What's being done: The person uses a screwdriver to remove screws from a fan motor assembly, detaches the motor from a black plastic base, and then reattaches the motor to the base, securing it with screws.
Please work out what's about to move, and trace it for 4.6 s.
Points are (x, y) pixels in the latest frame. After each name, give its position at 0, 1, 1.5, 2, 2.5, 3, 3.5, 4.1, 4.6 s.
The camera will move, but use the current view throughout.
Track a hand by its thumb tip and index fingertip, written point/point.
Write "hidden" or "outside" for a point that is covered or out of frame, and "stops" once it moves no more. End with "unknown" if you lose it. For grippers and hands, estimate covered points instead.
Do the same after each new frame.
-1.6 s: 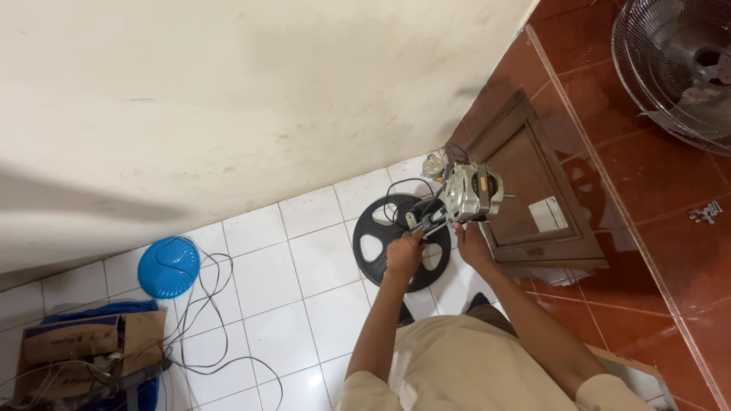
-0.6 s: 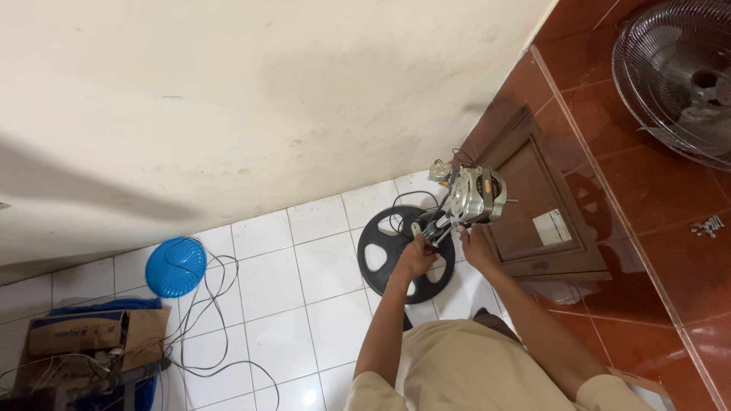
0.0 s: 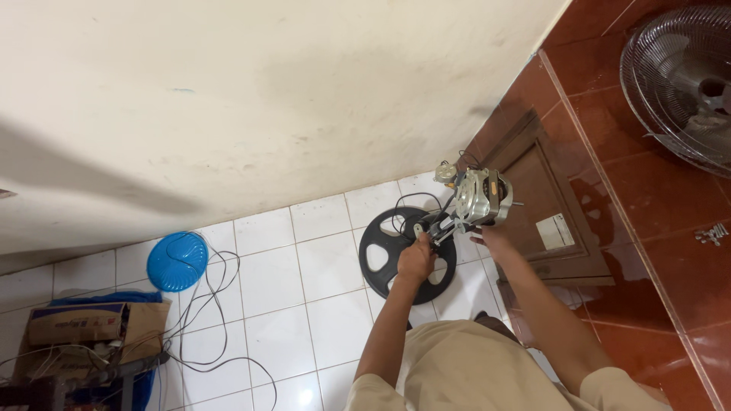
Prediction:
black-handled screwdriver: (440, 237) (442, 243) (440, 243) (441, 244) (440, 244) (440, 242) (415, 240) (442, 227) (436, 228)
left hand: (437, 256)/(427, 239) (439, 257)/(427, 246) (442, 258)/(429, 248) (436, 253)/(429, 252) (440, 258)/(429, 249) (436, 251)/(430, 251) (434, 247)/(426, 255) (453, 231)/(450, 225) (450, 230)/(448, 234)
right hand: (476, 218)/(473, 213) (474, 224)/(472, 217) (477, 220)/(472, 212) (475, 231)/(469, 215) (474, 221)/(471, 213) (476, 230)/(470, 215) (472, 225)/(468, 220) (472, 236)/(466, 224) (472, 226)/(466, 221)

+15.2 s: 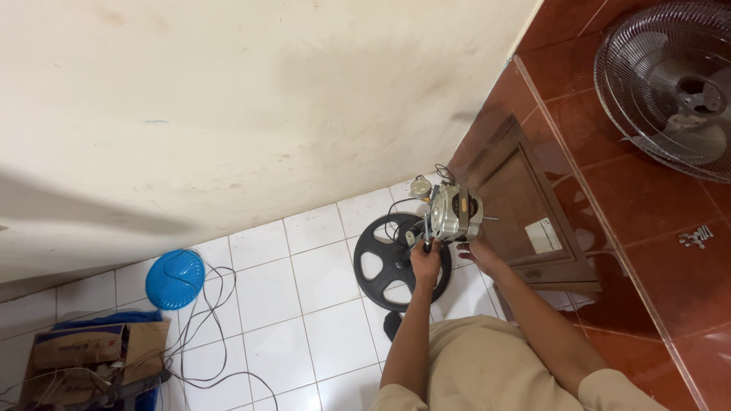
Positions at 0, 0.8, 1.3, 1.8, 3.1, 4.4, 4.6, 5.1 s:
black-handled screwdriver: (427, 236) (419, 240) (404, 244) (399, 262) (400, 254) (412, 257) (421, 256) (442, 252)
small round metal fitting with bolt: hidden (466, 246) (466, 254) (442, 263) (416, 245) (440, 245) (442, 250) (465, 253)
left hand: (437, 240)/(434, 243) (427, 240)/(422, 245) (413, 242)/(413, 244) (408, 260)/(415, 261) (408, 255)/(422, 258) (424, 255)/(431, 264) (434, 253)/(439, 264) (455, 248)/(462, 260)
right hand: (463, 231)/(460, 224) (468, 234)/(456, 244) (466, 239)/(458, 252) (444, 254)/(439, 266) (413, 255)/(418, 244) (448, 237)/(445, 228) (448, 243)/(445, 234) (473, 247)/(468, 236)

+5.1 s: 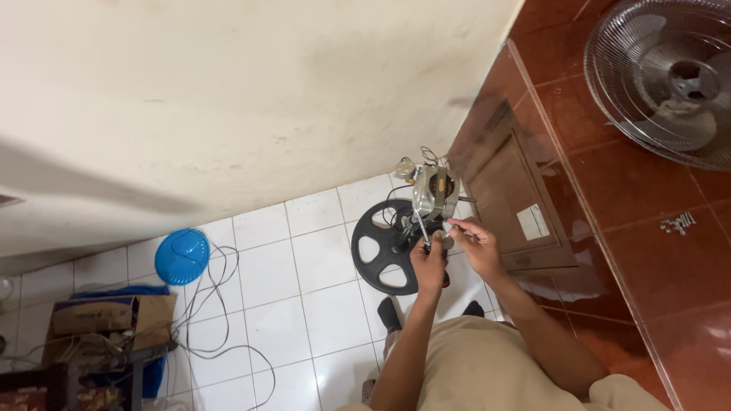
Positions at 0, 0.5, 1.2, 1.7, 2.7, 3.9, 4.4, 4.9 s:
black-handled screwdriver: (425, 236) (455, 234) (495, 243) (519, 244) (496, 254) (501, 233) (515, 236) (560, 235)
small round metal fitting with bolt: (447, 239) (481, 237) (524, 245) (552, 244) (524, 247) (525, 231) (547, 237) (596, 237)
left hand: (438, 233)/(444, 245) (471, 233)/(475, 245) (507, 246)/(504, 258) (531, 248)/(523, 257) (507, 250)/(507, 254) (513, 232)/(514, 238) (528, 238)/(524, 251) (574, 237)/(567, 248)
right hand: (454, 232)/(451, 222) (484, 232)/(481, 223) (529, 248)/(528, 236) (553, 253)/(551, 240) (518, 244)/(516, 242) (535, 224)/(539, 243) (557, 248)/(550, 235) (598, 249)/(589, 238)

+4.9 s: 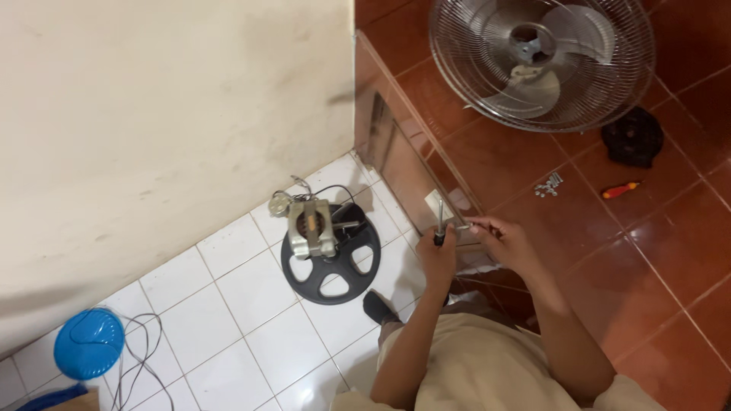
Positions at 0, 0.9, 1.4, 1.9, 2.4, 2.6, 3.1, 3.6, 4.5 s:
black-handled screwdriver: (440, 227) (488, 210) (498, 202) (501, 197) (523, 198) (506, 196) (449, 211) (385, 225) (359, 243)
small round metal fitting with bolt: (459, 228) (516, 206) (524, 204) (525, 211) (537, 200) (527, 195) (527, 178) stops
left hand: (450, 227)/(449, 238) (499, 210)/(492, 223) (508, 207)/(496, 222) (514, 202)/(497, 217) (527, 207)/(524, 196) (512, 207)/(508, 198) (460, 216)/(457, 218) (396, 235)/(391, 229) (366, 253)/(358, 242)
right hand: (475, 231)/(468, 221) (512, 219)/(511, 206) (525, 214)/(522, 208) (521, 225)/(521, 217) (521, 221)/(526, 212) (522, 216)/(525, 212) (488, 212)/(494, 211) (403, 240)/(393, 236) (370, 261)/(365, 254)

